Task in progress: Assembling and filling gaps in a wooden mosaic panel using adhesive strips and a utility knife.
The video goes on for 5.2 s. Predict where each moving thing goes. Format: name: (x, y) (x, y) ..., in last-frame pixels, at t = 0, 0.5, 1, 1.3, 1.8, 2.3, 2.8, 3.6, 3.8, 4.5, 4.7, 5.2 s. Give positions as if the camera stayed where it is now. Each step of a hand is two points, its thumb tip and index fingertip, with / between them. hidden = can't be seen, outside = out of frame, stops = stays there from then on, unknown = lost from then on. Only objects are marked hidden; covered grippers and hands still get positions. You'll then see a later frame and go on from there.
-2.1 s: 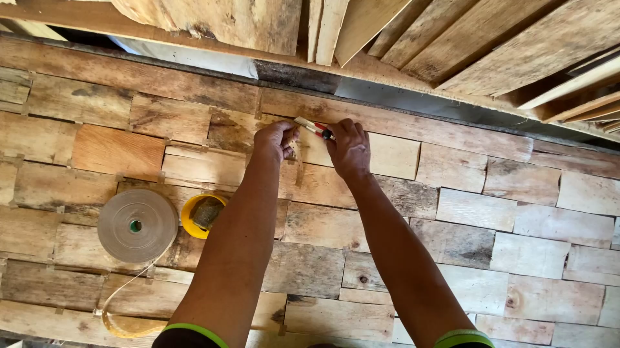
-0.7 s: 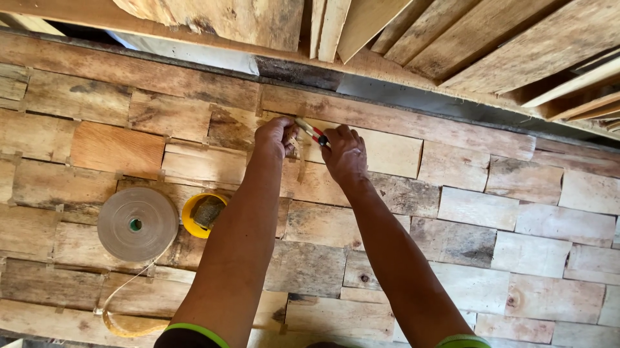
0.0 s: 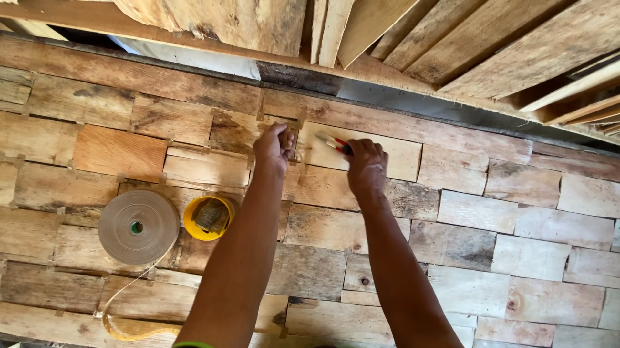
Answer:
red utility knife: (342, 146) (358, 162) (358, 162) (358, 162) (353, 157) (463, 259) (483, 274) (530, 309) (530, 309) hidden hidden hidden
short brown adhesive tape strip: (292, 148) (277, 197) (259, 245) (234, 253) (224, 276) (340, 279) (459, 270) (478, 247) (462, 231) (404, 179) stops
left hand: (284, 126)/(288, 128) (275, 196)/(278, 198) (253, 242)/(255, 240) (229, 259)/(232, 255) (218, 286)/(222, 276) (343, 288)/(340, 280) (454, 266)/(454, 261) (476, 248)/(467, 238) (449, 233)/(445, 223) (402, 177)/(396, 190) (406, 176)/(400, 190) (407, 178)/(404, 191)
right hand: (347, 155)/(348, 145) (315, 164)/(304, 129) (303, 161)/(291, 130) (345, 159)/(344, 140) (360, 158)/(359, 153) (464, 261)/(466, 261) (482, 257)/(480, 250) (490, 253)/(491, 248) (484, 238)/(486, 234) (415, 173)/(417, 169) stops

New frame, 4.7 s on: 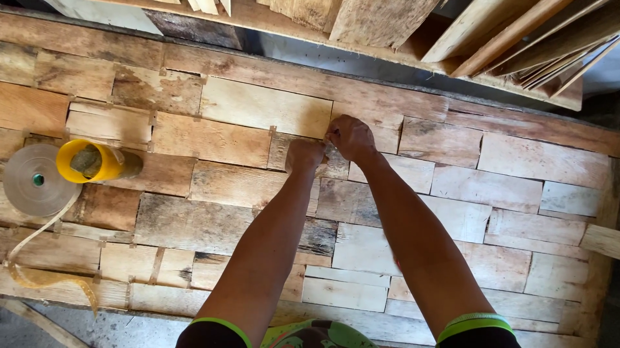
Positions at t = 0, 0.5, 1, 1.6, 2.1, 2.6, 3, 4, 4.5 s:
red utility knife: hidden hidden hidden hidden (389, 226) (383, 202) (347, 146) (355, 154) (395, 171)
short brown adhesive tape strip: (325, 144) (325, 143) (324, 139) (322, 141) (322, 142) (314, 155) (309, 156) (308, 154) (244, 158)
left hand: (328, 141)/(323, 155) (325, 142)/(322, 155) (327, 132)/(319, 154) (320, 140)/(314, 153) (325, 134)/(314, 151) (323, 134)/(322, 139) (315, 136)/(318, 136) (312, 132)/(314, 134) (244, 161)/(239, 158)
right hand: (328, 136)/(332, 134) (326, 136)/(332, 131) (322, 132)/(337, 119) (344, 142)/(346, 130) (379, 238)/(400, 222) (377, 209)/(387, 203) (348, 157)/(354, 145) (354, 162)/(359, 156) (385, 185)/(401, 167)

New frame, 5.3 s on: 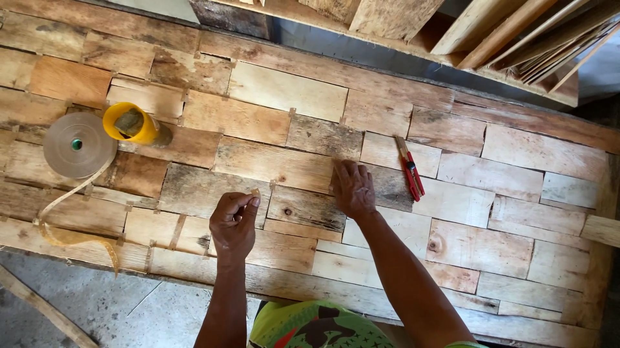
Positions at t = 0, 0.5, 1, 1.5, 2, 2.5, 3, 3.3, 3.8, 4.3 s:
short brown adhesive tape strip: (256, 194) (255, 203) (254, 214) (245, 223) (292, 228) (328, 198) (339, 189) (342, 182) (339, 172) (340, 162)
left hand: (258, 199)/(257, 196) (257, 208)/(255, 206) (256, 217)/(254, 217) (247, 229)/(247, 228) (293, 231)/(291, 230) (327, 199)/(326, 199) (339, 191)/(338, 191) (339, 185)/(338, 181) (337, 167)/(337, 172) (340, 159)/(337, 167)
right hand: (332, 184)/(334, 158) (332, 189)/(334, 159) (331, 190)/(335, 160) (337, 189)/(336, 163) (339, 186)/(342, 159) (345, 186)/(342, 179) (342, 187)/(343, 184) (345, 181)/(346, 182) (344, 156)/(345, 154) (343, 149)/(346, 146)

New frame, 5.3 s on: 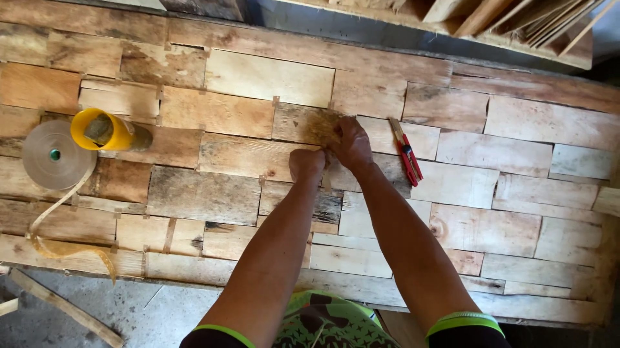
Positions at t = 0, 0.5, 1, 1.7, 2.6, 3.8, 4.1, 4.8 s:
red utility knife: (407, 153) (399, 143) (378, 155) (342, 159) (393, 161) (395, 181) stops
short brown adhesive tape strip: (325, 155) (321, 171) (327, 170) (325, 167) (279, 156) (258, 200) (261, 179) (263, 172)
left hand: (324, 153)/(318, 163) (322, 151)/(321, 155) (320, 148)/(323, 151) (317, 147)/(320, 150) (274, 155)/(279, 157) (262, 177)/(263, 181) (267, 162)/(267, 171) (266, 157)/(267, 164)
right hand: (331, 141)/(338, 129) (381, 156)/(403, 141) (374, 158)/(378, 151) (341, 163)/(342, 153) (394, 171)/(404, 153) (260, 179)/(262, 178) (262, 161)/(265, 162) (266, 150)/(268, 148)

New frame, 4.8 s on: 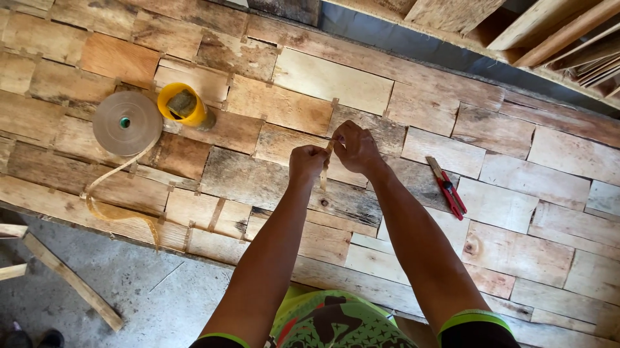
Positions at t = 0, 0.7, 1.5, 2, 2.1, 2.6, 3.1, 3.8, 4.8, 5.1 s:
red utility knife: (447, 188) (447, 188) (447, 188) (447, 188) (447, 188) (447, 188) (442, 183) (346, 147) (341, 151) (340, 152)
short brown adhesive tape strip: (325, 162) (325, 147) (326, 144) (327, 147) (327, 144) (323, 147) (322, 145) (313, 152) stops
left hand: (329, 148)/(328, 156) (326, 138)/(323, 152) (323, 144)/(322, 155) (329, 134)/(319, 154) (329, 135)/(315, 154) (324, 139)/(322, 153) (322, 138)/(322, 143) (318, 137)/(321, 142) stops
right hand: (335, 141)/(336, 140) (327, 132)/(331, 130) (337, 123)/(344, 115) (328, 130)/(343, 121) (326, 129)/(340, 119) (387, 143)/(398, 132) (440, 192)/(447, 181) (348, 156)/(350, 141) (342, 162)/(347, 148) (344, 163)/(346, 148)

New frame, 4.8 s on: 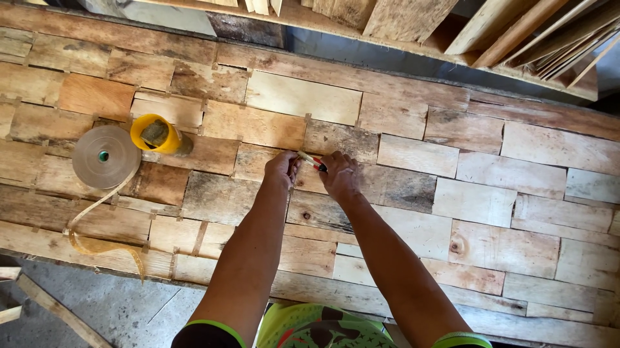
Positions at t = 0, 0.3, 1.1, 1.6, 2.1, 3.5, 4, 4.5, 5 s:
red utility knife: (318, 164) (317, 165) (420, 213) stops
short brown adhesive tape strip: (293, 168) (293, 166) (198, 276) (176, 302) hidden hidden hidden hidden hidden
left hand: (296, 152)/(298, 156) (295, 152)/(297, 158) (224, 268)/(198, 270) (202, 290)/(168, 301) (226, 234)/(188, 217) (244, 219)/(223, 195) stops
right hand: (321, 175)/(324, 161) (322, 175)/(323, 161) (381, 197)/(389, 178) (337, 187)/(355, 158) (329, 187)/(354, 163) (280, 180)/(296, 153) (285, 151)/(312, 128) (286, 133)/(314, 111) (289, 126)/(317, 107)

